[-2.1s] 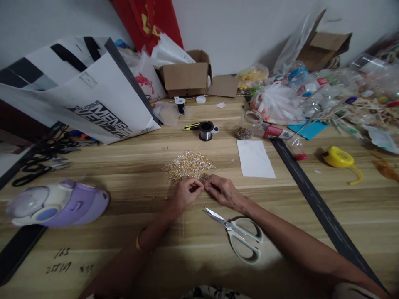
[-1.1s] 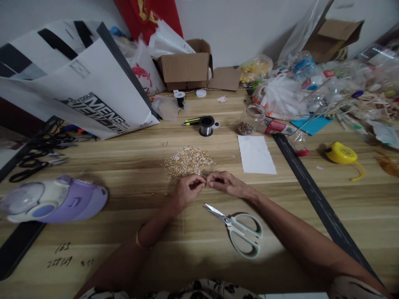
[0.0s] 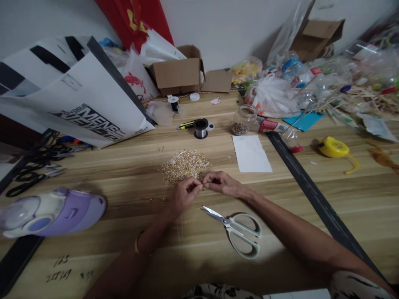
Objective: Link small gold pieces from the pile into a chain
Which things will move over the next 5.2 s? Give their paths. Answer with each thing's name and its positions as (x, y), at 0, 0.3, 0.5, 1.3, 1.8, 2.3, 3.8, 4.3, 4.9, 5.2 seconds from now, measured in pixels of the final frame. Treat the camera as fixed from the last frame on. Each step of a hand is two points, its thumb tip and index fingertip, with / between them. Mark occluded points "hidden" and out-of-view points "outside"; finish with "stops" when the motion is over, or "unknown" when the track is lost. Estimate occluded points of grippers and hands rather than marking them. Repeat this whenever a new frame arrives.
left hand: (202, 187)/(201, 190) (199, 185)/(198, 188) (198, 184)/(196, 188) (197, 182)/(191, 187) (205, 190)/(201, 189) (204, 190)/(202, 190) (201, 184)/(198, 186) stops

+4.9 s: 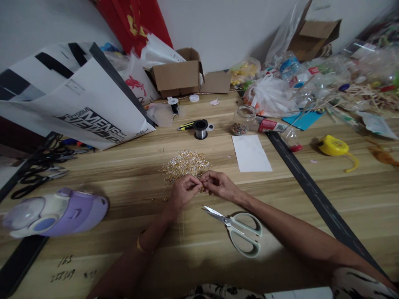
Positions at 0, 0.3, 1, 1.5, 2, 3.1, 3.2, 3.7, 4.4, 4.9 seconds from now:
left hand: (202, 187)/(199, 186) (201, 186)/(199, 186) (201, 185)/(201, 186) (201, 185)/(202, 185) (201, 184)/(199, 183) (196, 178)/(196, 184) stops

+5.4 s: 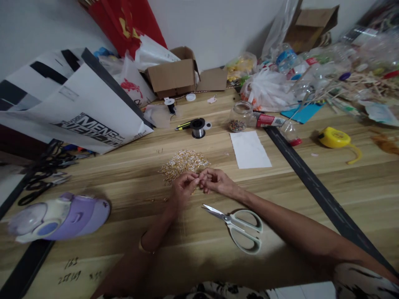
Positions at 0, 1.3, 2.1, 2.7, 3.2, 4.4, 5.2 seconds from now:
left hand: (198, 181)/(197, 185) (200, 186)/(200, 187) (201, 184)/(200, 187) (200, 182)/(199, 185) (200, 182)/(199, 185) (202, 188)/(201, 185) (202, 186)/(200, 185)

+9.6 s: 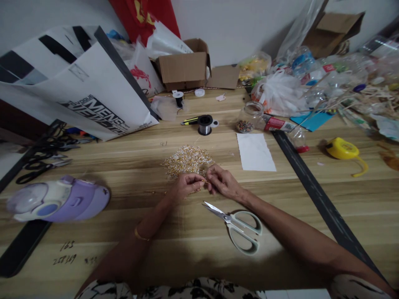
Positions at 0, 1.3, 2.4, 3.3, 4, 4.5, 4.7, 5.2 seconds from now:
left hand: (206, 185)/(207, 184) (207, 185)/(207, 182) (206, 184)/(204, 185) (207, 183)/(204, 186) (205, 185)/(203, 187) (203, 187)/(202, 188) (201, 185)/(199, 187) (201, 184)/(198, 185)
right hand: (208, 176)/(209, 178) (208, 176)/(208, 179) (207, 178)/(208, 183) (206, 179)/(207, 181) (205, 177)/(207, 181) (204, 182)/(207, 185) (215, 188)/(214, 186) (242, 235)/(224, 216)

